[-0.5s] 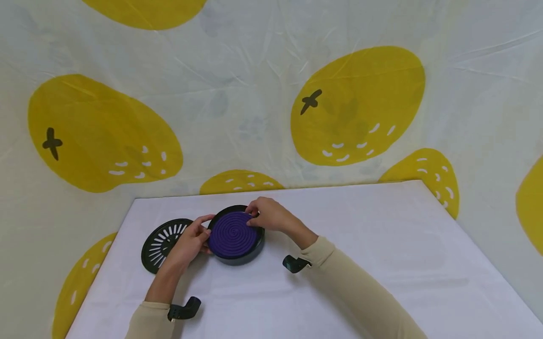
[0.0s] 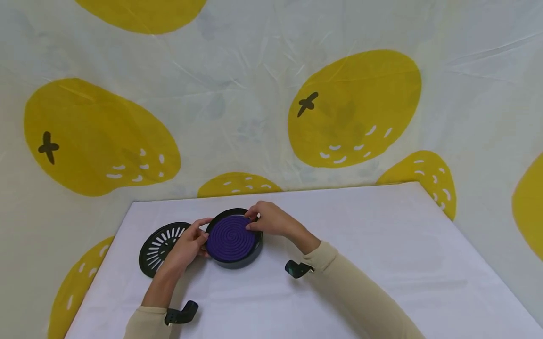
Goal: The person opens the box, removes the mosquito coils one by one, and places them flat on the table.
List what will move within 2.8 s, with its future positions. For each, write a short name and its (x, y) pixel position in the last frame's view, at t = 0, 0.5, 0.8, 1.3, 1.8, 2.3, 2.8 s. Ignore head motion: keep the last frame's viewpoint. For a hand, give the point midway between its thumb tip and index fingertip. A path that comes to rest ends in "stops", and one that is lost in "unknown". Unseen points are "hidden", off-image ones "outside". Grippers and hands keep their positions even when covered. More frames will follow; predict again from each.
purple mosquito coil: (231, 237) (231, 238) (231, 238) (232, 236) (230, 233) (233, 230) (253, 217)
right hand: (250, 225) (250, 224) (250, 225) (250, 227) (249, 220) (251, 214) (269, 203)

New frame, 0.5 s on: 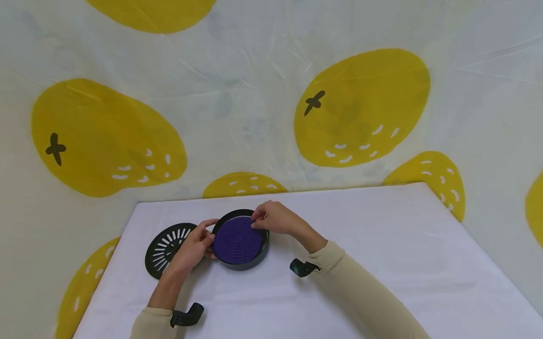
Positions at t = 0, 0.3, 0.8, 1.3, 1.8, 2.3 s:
purple mosquito coil: (238, 239) (238, 239) (238, 238) (236, 234) (239, 231) (260, 219)
right hand: (257, 225) (257, 227) (256, 228) (255, 222) (258, 216) (276, 204)

